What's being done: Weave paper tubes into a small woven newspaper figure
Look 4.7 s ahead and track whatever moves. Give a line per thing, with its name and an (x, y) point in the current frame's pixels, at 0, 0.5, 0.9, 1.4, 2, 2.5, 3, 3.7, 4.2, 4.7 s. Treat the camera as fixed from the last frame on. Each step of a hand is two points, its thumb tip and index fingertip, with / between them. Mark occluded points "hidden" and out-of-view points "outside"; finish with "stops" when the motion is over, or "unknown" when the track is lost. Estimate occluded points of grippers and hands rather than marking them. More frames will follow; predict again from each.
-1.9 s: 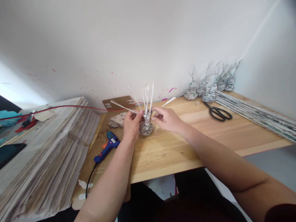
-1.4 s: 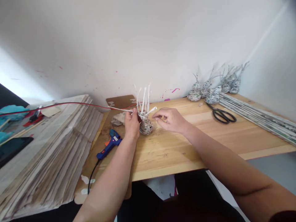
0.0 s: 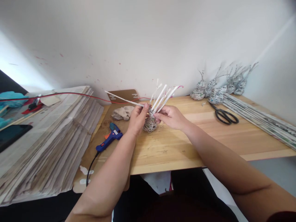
left hand: (150, 105)/(149, 106) (157, 117)/(159, 109) (158, 116)/(157, 113) (158, 116)/(160, 114) (156, 116)/(155, 109) (154, 107)/(150, 111) (153, 107)/(148, 108) (153, 111)/(150, 112) (155, 110)/(152, 110) (154, 110)/(153, 107)

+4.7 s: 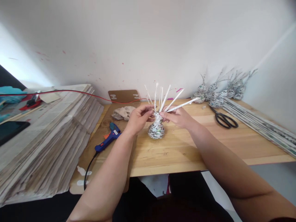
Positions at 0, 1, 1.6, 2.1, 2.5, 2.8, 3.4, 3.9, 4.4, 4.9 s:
small woven newspaper vase with paper tube spokes: (156, 126) (161, 131) (161, 132) (161, 133) (160, 132) (159, 132) (155, 127) (155, 126) (155, 125) (151, 123)
left hand: (156, 112)/(155, 109) (158, 114)/(158, 115) (161, 116)/(157, 117) (162, 116)/(158, 119) (162, 115)/(158, 119) (160, 114)/(157, 117) (156, 111)/(154, 114) (154, 111)/(156, 107) (152, 110)/(154, 105) (135, 102)/(132, 99)
right hand: (159, 115)/(160, 117) (159, 117)/(162, 120) (158, 118)/(160, 121) (160, 115)/(161, 118) (162, 112)/(161, 118) (161, 122)/(160, 120) (163, 108)/(165, 108) (155, 120)/(155, 111) (156, 113)/(159, 117) (158, 110)/(160, 114)

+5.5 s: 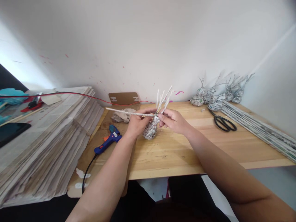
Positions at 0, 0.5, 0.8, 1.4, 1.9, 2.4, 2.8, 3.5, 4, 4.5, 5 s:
small woven newspaper vase with paper tube spokes: (151, 128) (151, 130) (151, 130) (151, 132) (153, 132) (153, 134) (152, 135) (151, 130) (155, 131) (158, 131) (159, 131)
left hand: (154, 116)/(156, 110) (154, 114)/(156, 112) (155, 114)/(157, 112) (155, 114)/(155, 113) (157, 117)/(157, 114) (157, 113)/(155, 115) (156, 113)/(153, 115) (155, 111)/(151, 112) (154, 111)/(154, 110) (156, 114)/(151, 115) (157, 114)/(156, 110)

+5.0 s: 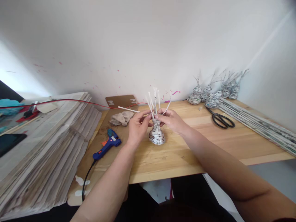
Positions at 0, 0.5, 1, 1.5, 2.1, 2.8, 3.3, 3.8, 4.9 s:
small woven newspaper vase with paper tube spokes: (157, 133) (155, 134) (153, 133) (155, 125) (154, 126) (155, 125) (154, 125) (153, 128) (154, 129)
left hand: (154, 115)/(153, 111) (152, 115)/(148, 115) (152, 115)/(149, 117) (152, 113)/(147, 116) (153, 114)/(149, 116) (147, 112)/(143, 112) (150, 115)/(152, 110) (153, 114)/(149, 119) (152, 114)/(149, 114)
right hand: (154, 116)/(158, 118) (152, 121)/(158, 119) (153, 121)/(159, 118) (161, 107)/(166, 100) (153, 119)/(154, 116) (154, 116)/(155, 117) (154, 117)/(155, 121) (153, 119)/(154, 122) (155, 121)/(158, 124)

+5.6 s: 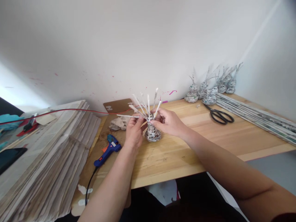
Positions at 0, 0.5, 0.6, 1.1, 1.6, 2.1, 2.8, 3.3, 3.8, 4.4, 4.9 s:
small woven newspaper vase with paper tube spokes: (153, 131) (152, 131) (152, 131) (151, 132) (150, 132) (149, 131) (148, 131) (146, 131) (147, 131) (149, 130) (154, 131)
left hand: (145, 116)/(141, 117) (146, 116)/(141, 118) (146, 116)/(141, 118) (147, 116)/(143, 118) (146, 117)/(143, 117) (145, 116)/(142, 116) (143, 115)/(139, 117) (140, 114)/(137, 116) (141, 114)/(140, 116) (146, 115)/(145, 116) (148, 116)/(149, 117)
right hand: (151, 122)/(150, 114) (150, 124)/(152, 119) (149, 123)/(151, 119) (150, 121)/(154, 120) (150, 122)/(153, 119) (152, 119)/(153, 115) (153, 114)/(159, 112) (167, 110)/(161, 113) (160, 116)/(152, 116) (148, 121)/(152, 121) (150, 121)/(152, 122)

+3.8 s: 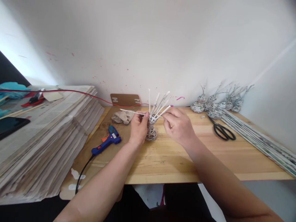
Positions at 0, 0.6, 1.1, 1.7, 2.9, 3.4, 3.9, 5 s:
small woven newspaper vase with paper tube spokes: (151, 129) (154, 130) (159, 132) (161, 135) (161, 138) (161, 136) (160, 136) (158, 136)
left hand: (150, 112)/(147, 114) (154, 114)/(152, 115) (157, 115)/(156, 117) (159, 119)/(157, 115) (161, 121)/(154, 118) (158, 118)/(154, 114) (157, 117)/(153, 115) (158, 119)/(159, 118)
right hand: (167, 118)/(159, 116) (155, 120)/(158, 122) (157, 121)/(158, 122) (161, 125)/(159, 126) (159, 127)/(157, 124) (159, 121)/(161, 120) (158, 124)/(158, 122) (159, 122)/(161, 121)

